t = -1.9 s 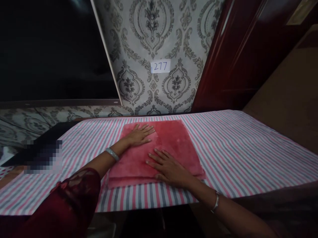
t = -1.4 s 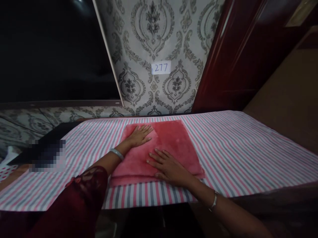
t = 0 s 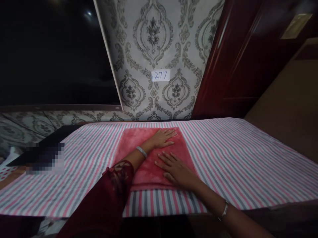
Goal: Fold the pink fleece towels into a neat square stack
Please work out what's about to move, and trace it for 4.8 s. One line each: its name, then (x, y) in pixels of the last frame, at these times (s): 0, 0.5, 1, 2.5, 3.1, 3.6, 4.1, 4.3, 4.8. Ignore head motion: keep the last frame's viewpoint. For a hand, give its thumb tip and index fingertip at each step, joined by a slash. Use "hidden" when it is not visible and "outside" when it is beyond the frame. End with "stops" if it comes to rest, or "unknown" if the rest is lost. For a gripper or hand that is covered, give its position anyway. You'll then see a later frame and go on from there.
folded pink fleece towel: (153, 154) (153, 154) (153, 154) (153, 154) (153, 147) (154, 148) (154, 159) (153, 157) (153, 157)
left hand: (174, 143)/(177, 133) (139, 139)/(142, 131) (139, 143)/(140, 135) (111, 191)/(118, 171) (102, 160)/(109, 147) (112, 116)/(113, 113) unknown
right hand: (164, 175)/(155, 163) (146, 177)/(139, 164) (134, 188)/(127, 173) (202, 187)/(187, 167) (202, 154)/(194, 141) (188, 115)/(188, 116) (178, 133)/(177, 135) (182, 130)/(180, 129) (165, 144)/(168, 135)

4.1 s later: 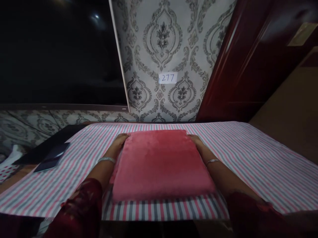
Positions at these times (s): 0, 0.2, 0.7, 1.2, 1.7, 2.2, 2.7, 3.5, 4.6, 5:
right hand: (184, 135)/(182, 137) (188, 132)/(186, 131) (171, 146)/(174, 137) (172, 146)/(174, 137) (164, 171)/(161, 155) unknown

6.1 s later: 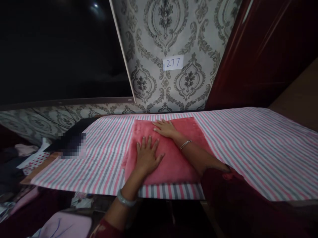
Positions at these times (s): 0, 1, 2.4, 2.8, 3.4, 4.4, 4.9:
left hand: (163, 153)/(158, 139) (162, 130)/(166, 123) (178, 126)/(181, 121) unknown
right hand: (153, 128)/(152, 121) (173, 126)/(169, 119) (171, 149)/(163, 139) (172, 182)/(161, 164) (172, 177)/(161, 159) (163, 195)/(150, 176) (180, 138)/(176, 129)

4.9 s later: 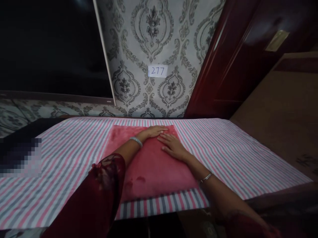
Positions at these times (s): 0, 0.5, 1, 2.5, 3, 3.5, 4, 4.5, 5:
folded pink fleece towel: (149, 157) (149, 157) (149, 157) (149, 157) (149, 161) (147, 158) (147, 137) (146, 153) (146, 153)
left hand: (164, 132)/(168, 130) (163, 132)/(168, 131) (160, 130)/(160, 124) (120, 137)/(114, 131) (120, 137)/(118, 140) (121, 136)/(117, 139) (112, 115)/(110, 112) (96, 174)/(98, 163) (126, 171)/(125, 153)
right hand: (160, 146)/(157, 137) (168, 200)/(157, 172) (165, 129)/(163, 122) (163, 135)/(163, 130) (168, 133)/(172, 127) unknown

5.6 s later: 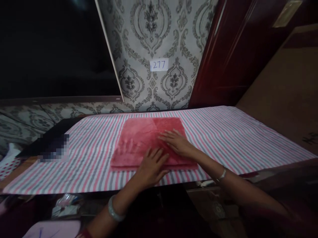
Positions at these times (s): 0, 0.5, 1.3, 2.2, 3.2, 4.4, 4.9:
left hand: (166, 170)/(167, 154) (174, 173)/(175, 156) (169, 118)/(173, 121) (164, 119)/(167, 119) (148, 131)/(151, 126) (141, 159)/(139, 147) (141, 121)/(138, 117)
right hand: (167, 144)/(158, 139) (161, 135)/(156, 129) (161, 133)/(157, 125) (165, 141)/(157, 139) (152, 158)/(143, 154) (131, 137)/(127, 130) (162, 119)/(165, 116)

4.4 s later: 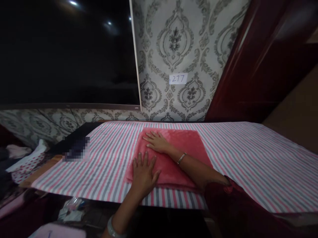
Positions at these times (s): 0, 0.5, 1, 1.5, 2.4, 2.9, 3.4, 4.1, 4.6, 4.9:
left hand: (157, 170)/(155, 157) (158, 130)/(155, 126) (157, 132)/(152, 129) (162, 135)/(158, 127) (149, 155)/(148, 145) (139, 148)/(134, 148) (142, 145)/(135, 141) (140, 147)/(131, 139) unknown
right hand: (147, 145)/(144, 138) (179, 130)/(182, 126) (181, 133)/(184, 132) (185, 136)/(186, 129) (215, 163)/(213, 151) (208, 156)/(209, 164) (209, 152)/(209, 147) (200, 148)/(203, 137) (195, 153)/(198, 139) (197, 148)/(200, 138)

